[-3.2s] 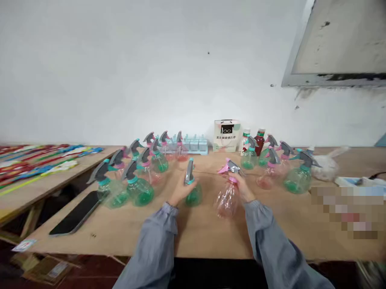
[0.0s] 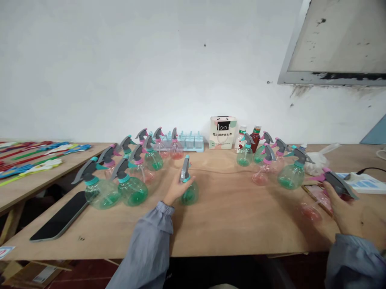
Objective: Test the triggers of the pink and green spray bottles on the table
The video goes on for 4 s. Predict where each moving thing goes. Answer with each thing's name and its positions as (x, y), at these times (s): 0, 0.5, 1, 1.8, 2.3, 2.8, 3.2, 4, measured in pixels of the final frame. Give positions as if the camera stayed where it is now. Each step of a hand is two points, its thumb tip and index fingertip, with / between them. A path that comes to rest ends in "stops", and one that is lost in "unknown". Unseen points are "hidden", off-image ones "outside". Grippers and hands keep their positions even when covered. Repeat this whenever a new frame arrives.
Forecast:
pink spray bottle: (320, 202) (317, 196) (313, 189) stops
green spray bottle: (188, 187) (188, 187) (192, 188) (218, 189) (221, 194) (225, 194) (223, 199) (221, 196)
pink spray bottle: (176, 147) (176, 147) (176, 147) (176, 147) (176, 147) (184, 171) (184, 176) (184, 176)
left hand: (194, 176)/(189, 160) (194, 176)/(189, 160) (198, 179)/(194, 166) (181, 152)/(175, 147) (182, 146)/(177, 144) (191, 179)/(182, 168) (192, 183)/(182, 171) (192, 184)/(182, 170)

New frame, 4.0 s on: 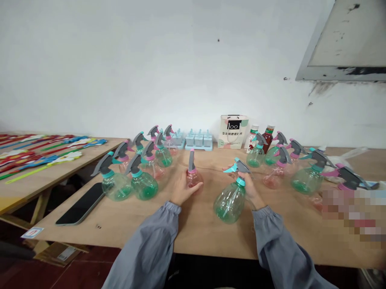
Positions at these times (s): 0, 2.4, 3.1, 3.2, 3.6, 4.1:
green spray bottle: (231, 197) (283, 182) stops
pink spray bottle: (194, 175) (212, 180) (229, 186) (232, 188) (236, 192) (234, 190)
green spray bottle: (143, 182) (143, 182) (143, 181) (150, 180) (192, 181) (191, 179)
left hand: (200, 182)/(191, 168) (216, 194)/(208, 170) (150, 167)/(134, 168) (158, 168)/(147, 167) (196, 179)/(190, 171) (190, 179)/(188, 170)
right hand: (237, 172)/(231, 170) (210, 177)/(218, 159) (232, 169)/(228, 166) (235, 170)/(228, 163) (238, 166)/(230, 161) (238, 169)/(236, 168)

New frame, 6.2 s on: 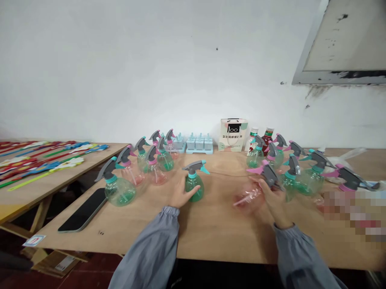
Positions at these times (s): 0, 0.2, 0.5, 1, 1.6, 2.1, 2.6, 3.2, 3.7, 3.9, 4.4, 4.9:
pink spray bottle: (252, 193) (276, 201) (316, 213) (308, 208) stops
green spray bottle: (194, 184) (194, 184) (194, 184) (195, 184) (213, 188) (223, 189) (223, 196) (225, 199) (224, 197) (225, 197) (226, 190) (233, 168)
pink spray bottle: (157, 169) (157, 169) (157, 169) (157, 169) (157, 169) (153, 167) (183, 176) stops
left hand: (198, 185)/(192, 175) (198, 185)/(192, 174) (198, 185)/(192, 174) (198, 185)/(193, 175) (211, 196)/(204, 178) (164, 167)/(150, 163) (190, 180)/(180, 170) stops

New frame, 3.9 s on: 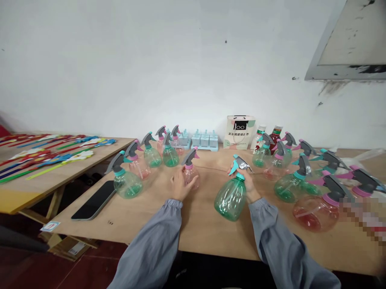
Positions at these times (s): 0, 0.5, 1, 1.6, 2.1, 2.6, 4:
green spray bottle: (232, 195) (233, 188) (239, 166) (239, 160) (244, 150) stops
pink spray bottle: (191, 173) (191, 173) (191, 174) (191, 173) (191, 174) (208, 178) (233, 189)
green spray bottle: (170, 154) (170, 154) (170, 154) (170, 154) (170, 154) (170, 154) (194, 175)
left hand: (195, 177)/(185, 166) (195, 176)/(186, 166) (195, 177)/(186, 166) (195, 177)/(186, 166) (196, 178)/(187, 167) (214, 188)/(204, 174) (199, 182)/(188, 170)
right hand: (235, 169)/(230, 166) (240, 163)/(237, 161) (235, 153)/(239, 152) (233, 167)/(248, 161) (237, 155)/(251, 154) (203, 172)/(212, 156) (231, 170)/(229, 169)

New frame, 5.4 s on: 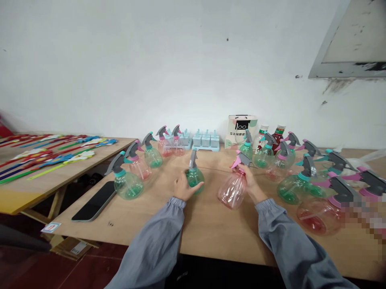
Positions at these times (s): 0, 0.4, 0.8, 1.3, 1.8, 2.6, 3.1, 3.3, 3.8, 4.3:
pink spray bottle: (233, 186) (252, 167) (253, 166) (252, 167) (255, 163) stops
green spray bottle: (194, 176) (194, 176) (194, 174) (194, 175) (195, 175) (221, 188) (225, 184) (227, 186) (230, 193) (233, 194)
pink spray bottle: (177, 144) (177, 144) (177, 144) (177, 144) (177, 144) (177, 144) (180, 145) (185, 154) (192, 175) (192, 176)
left hand: (201, 182)/(189, 170) (201, 183)/(189, 170) (201, 182)/(189, 170) (201, 183)/(189, 170) (200, 182)/(189, 170) (187, 155)/(181, 151) (186, 143)/(182, 142) (190, 157)/(184, 152) (199, 180)/(192, 173) (199, 180)/(191, 174)
right hand: (237, 163)/(234, 162) (252, 153)/(251, 154) (249, 153)/(253, 151) (248, 164)/(256, 158) (246, 162)/(262, 159) (217, 178)/(219, 165) (221, 174)/(220, 165) (227, 170)/(224, 168) (230, 171)/(226, 171) (232, 172)/(226, 171)

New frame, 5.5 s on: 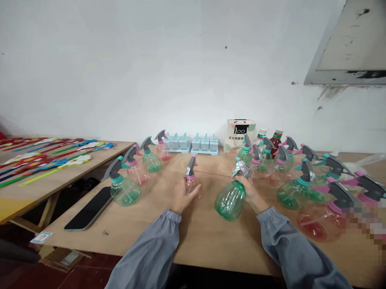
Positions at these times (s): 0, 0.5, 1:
green spray bottle: (231, 197) (262, 190) (263, 190)
right hand: (234, 176)/(233, 176) (260, 172)/(261, 171) (263, 177)/(291, 169)

